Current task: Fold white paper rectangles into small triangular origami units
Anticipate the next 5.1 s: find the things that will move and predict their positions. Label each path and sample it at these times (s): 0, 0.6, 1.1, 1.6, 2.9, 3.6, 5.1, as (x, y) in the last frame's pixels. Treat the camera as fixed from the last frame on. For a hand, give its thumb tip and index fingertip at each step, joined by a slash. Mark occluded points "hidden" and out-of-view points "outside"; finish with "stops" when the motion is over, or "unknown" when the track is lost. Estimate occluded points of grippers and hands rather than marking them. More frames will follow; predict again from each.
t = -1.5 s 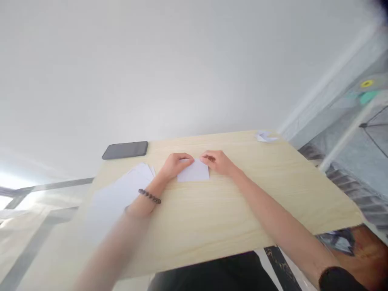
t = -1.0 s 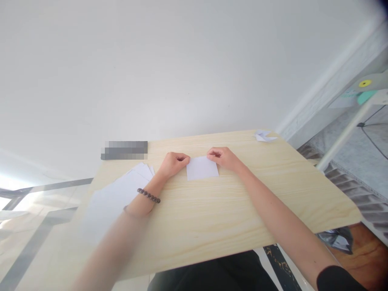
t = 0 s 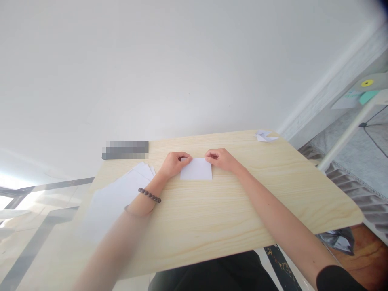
left hand: (192, 158)/(191, 161) (189, 154)/(189, 157) (188, 157)/(188, 159) (192, 159)/(196, 153) (191, 162)/(196, 154) stops
right hand: (208, 159)/(208, 162) (203, 156)/(205, 150) (208, 154)/(209, 155) (210, 154)/(210, 156) (206, 162)/(199, 159) stops

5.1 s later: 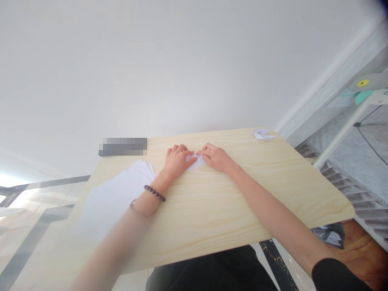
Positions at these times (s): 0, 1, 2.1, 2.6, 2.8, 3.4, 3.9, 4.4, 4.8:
small folded white paper: (196, 162) (198, 161) (196, 161) (194, 168) stops
left hand: (196, 158)/(194, 154) (195, 158)/(196, 153) (194, 158)/(193, 152) (193, 158)/(191, 157) (194, 158)/(194, 160) (190, 157)/(190, 161) stops
right hand: (205, 156)/(197, 155) (208, 155)/(200, 155) (206, 157)/(200, 156) (202, 157)/(200, 159) (201, 158)/(200, 160) (205, 156)/(205, 160) (203, 160)/(204, 163) stops

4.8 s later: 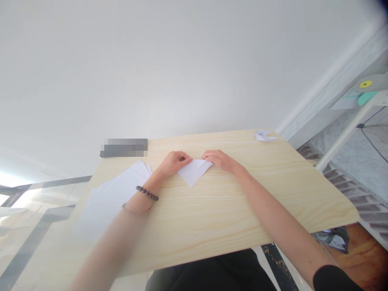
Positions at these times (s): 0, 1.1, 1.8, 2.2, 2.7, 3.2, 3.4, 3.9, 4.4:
small folded white paper: (194, 171) (195, 174) (198, 171) (200, 156) (198, 153) stops
left hand: (192, 160)/(190, 164) (191, 162)/(192, 165) (189, 163)/(194, 163) (193, 161)/(194, 159) (191, 160)/(194, 159) (193, 161)/(197, 159) (195, 162)/(196, 161) (194, 162)/(197, 161) (193, 164)/(201, 159)
right hand: (207, 159)/(207, 165) (203, 161)/(204, 165) (205, 158)/(204, 159) (205, 155)/(202, 153) (202, 163)/(199, 161) (205, 154)/(205, 157) (205, 153)/(204, 154) (206, 153)/(207, 157) (204, 152)/(209, 154)

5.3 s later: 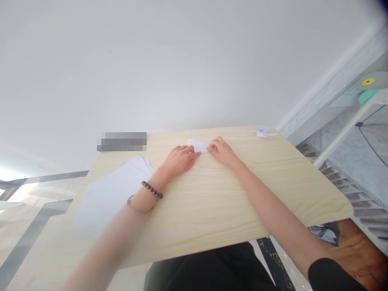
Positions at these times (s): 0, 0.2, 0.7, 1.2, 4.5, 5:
right hand: (209, 149)/(210, 150) (208, 147)/(210, 150) (207, 147)/(210, 150) (207, 146)/(209, 148) (206, 150)/(206, 140) (208, 147)/(208, 139)

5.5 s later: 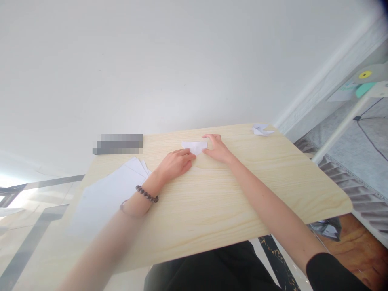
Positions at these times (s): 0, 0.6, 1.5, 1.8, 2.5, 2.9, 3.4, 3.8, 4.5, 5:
small folded white paper: (195, 147) (195, 147) (193, 151) (194, 151) (194, 154) stops
left hand: (191, 162)/(196, 160) (191, 162)/(197, 159) (189, 156)/(188, 144) (190, 157)/(188, 145) (190, 158)/(192, 149) (191, 158)/(192, 155) (191, 159)/(192, 156) (189, 155)/(190, 155) stops
right hand: (205, 149)/(203, 137) (199, 153)/(203, 137) (197, 154)/(199, 145) (198, 155)/(200, 146) (200, 153)/(195, 149) (200, 154)/(196, 154) (202, 152)/(203, 157) (199, 156)/(202, 153) (198, 152)/(198, 152) (194, 155)/(198, 153)

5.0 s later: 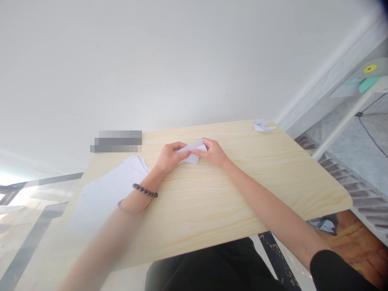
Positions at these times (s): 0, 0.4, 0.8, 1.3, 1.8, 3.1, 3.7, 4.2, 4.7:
small folded white paper: (192, 151) (193, 152) (193, 151) (200, 149) (196, 150) (194, 160) (195, 159) (194, 159) (197, 156)
left hand: (191, 152)/(189, 151) (191, 150)/(190, 149) (190, 150)/(189, 146) (187, 151)/(188, 150) (191, 150)/(190, 149) (191, 158)/(185, 162) (192, 157)/(187, 161) (189, 157)/(188, 159) (184, 154)/(186, 156)
right hand: (194, 152)/(198, 150) (196, 151)/(200, 150) (198, 150)/(201, 148) (206, 146)/(208, 144) (201, 149)/(204, 147) (208, 157)/(196, 143) (202, 156)/(197, 155) (205, 158)/(195, 151) (211, 156)/(200, 148)

